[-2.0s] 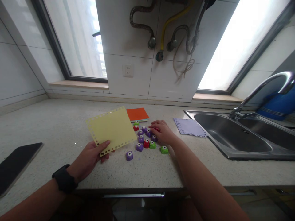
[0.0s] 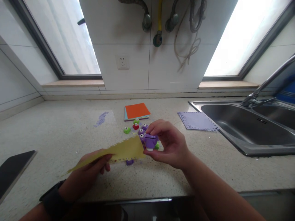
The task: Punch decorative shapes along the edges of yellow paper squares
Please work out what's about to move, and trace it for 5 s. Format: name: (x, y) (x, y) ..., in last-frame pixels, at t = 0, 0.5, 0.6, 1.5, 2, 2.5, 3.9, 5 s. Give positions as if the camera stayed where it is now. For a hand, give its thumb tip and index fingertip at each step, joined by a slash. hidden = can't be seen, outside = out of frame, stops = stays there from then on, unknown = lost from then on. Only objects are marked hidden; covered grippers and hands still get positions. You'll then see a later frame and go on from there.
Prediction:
yellow paper square with punched edges: (118, 152) (118, 153) (118, 154) (117, 154) (117, 148) (115, 144) (115, 129) (114, 128)
purple craft punch: (150, 142) (148, 145) (148, 144) (145, 142) (143, 142) (140, 147) (137, 143) (134, 148)
left hand: (112, 155)/(109, 169) (111, 154)/(109, 169) (111, 154)/(108, 169) (110, 154)/(114, 155) (112, 155)/(111, 161) (111, 152)/(111, 159) (126, 145)/(121, 166) (125, 146)/(120, 167)
right hand: (146, 154)/(153, 136) (143, 159)/(147, 139) (143, 157)/(147, 138) (141, 153)/(140, 137) (139, 150)/(140, 141) (136, 150)/(138, 151) (135, 142)/(134, 142) (131, 149)/(135, 152)

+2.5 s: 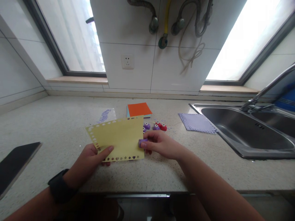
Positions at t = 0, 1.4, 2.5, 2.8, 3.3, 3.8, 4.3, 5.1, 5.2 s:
yellow paper square with punched edges: (119, 140) (120, 125) stops
purple craft punch: (143, 144) (141, 139) (137, 144) stops
left hand: (115, 147)/(114, 154) (130, 140)/(125, 160) (128, 142)/(123, 161) stops
right hand: (139, 146)/(140, 147) (139, 138)/(137, 139) (135, 144)/(138, 148) (135, 145)/(138, 148) stops

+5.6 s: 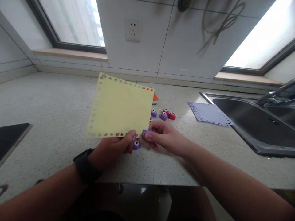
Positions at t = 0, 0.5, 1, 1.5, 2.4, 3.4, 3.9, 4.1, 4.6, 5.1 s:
purple craft punch: (146, 134) (147, 134) (146, 135) (145, 135) (145, 135) (146, 136) (145, 136) (145, 135) (155, 124) (175, 107)
left hand: (135, 131)/(128, 153) (134, 131)/(127, 152) (133, 130)/(126, 152) (134, 131)/(128, 154) (134, 131)/(128, 154) (135, 132)/(129, 155) (135, 132)/(129, 155) (134, 132)/(128, 154) (133, 130)/(128, 152) (131, 131)/(127, 147)
right hand: (143, 136)/(146, 138) (146, 135)/(146, 136) (145, 136)/(146, 138) (143, 137)/(147, 139) (142, 138)/(146, 138) (141, 141)/(145, 138) (141, 137)/(146, 139) (143, 133)/(147, 139) (154, 120)/(154, 126) (172, 105)/(171, 106)

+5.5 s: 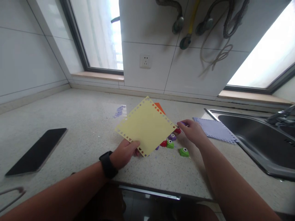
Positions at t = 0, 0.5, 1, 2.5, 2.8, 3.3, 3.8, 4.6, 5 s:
yellow paper square with punched edges: (146, 126) (152, 132) (148, 140) (159, 147) (160, 146) (162, 145) stops
purple craft punch: (185, 125) (181, 129) (182, 129) (186, 132) stops
left hand: (142, 143)/(141, 146) (143, 146)/(146, 144) (146, 150)/(149, 149) (149, 151)/(147, 157) (151, 153)/(147, 159) (148, 154)/(146, 160) (147, 150)/(142, 162) (144, 148)/(141, 163) (145, 147)/(142, 163)
right hand: (178, 123)/(179, 125) (180, 125)/(181, 128) (183, 124)/(182, 127) (174, 151)/(172, 144) (176, 151)/(174, 145) (179, 149)/(177, 144) stops

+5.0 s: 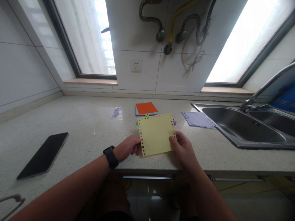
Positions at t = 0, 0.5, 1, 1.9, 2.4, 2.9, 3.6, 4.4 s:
yellow paper square with punched edges: (157, 134) (157, 135) (149, 126) (123, 109) (124, 109) (129, 111) (135, 116) (132, 117)
green craft punch: hidden hidden hidden (174, 137) (170, 129) hidden hidden (170, 131)
purple craft punch: (165, 129) (165, 129) (165, 129) (165, 129) (165, 129) (163, 122) (171, 123) (155, 137)
left hand: (143, 138)/(142, 151) (143, 140)/(141, 151) (142, 136)/(140, 146) (126, 121)/(127, 129) (127, 122)/(128, 131) (130, 123)/(132, 136) (140, 131)/(139, 145) (142, 132)/(139, 147)
right hand: (170, 136)/(169, 133) (170, 136)/(169, 134) (178, 134)/(176, 129) (176, 139)/(173, 137) (168, 130)/(166, 125) (163, 123)/(165, 122) (171, 124)/(175, 124) (149, 143)/(156, 135)

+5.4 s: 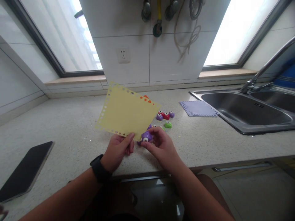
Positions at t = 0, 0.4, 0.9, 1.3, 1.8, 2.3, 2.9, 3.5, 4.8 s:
yellow paper square with punched edges: (128, 112) (125, 115) (122, 116) (125, 116) (132, 119) (136, 125) (137, 130) stops
purple craft punch: (147, 137) (146, 136) (146, 137) (145, 139) (142, 142) (144, 141) (142, 143) stops
left hand: (133, 133)/(130, 152) (134, 134)/(130, 154) (134, 135)/(129, 155) (135, 137)/(129, 153) (138, 137)/(136, 149) (137, 137)/(133, 150) (137, 138)/(133, 150) (137, 138)/(133, 152) (138, 139)/(135, 154)
right hand: (141, 144)/(147, 134) (142, 143)/(149, 134) (142, 144)/(149, 133) (141, 145)/(145, 133) (143, 141)/(140, 139) (144, 139)/(142, 139) (142, 142)/(141, 142) stops

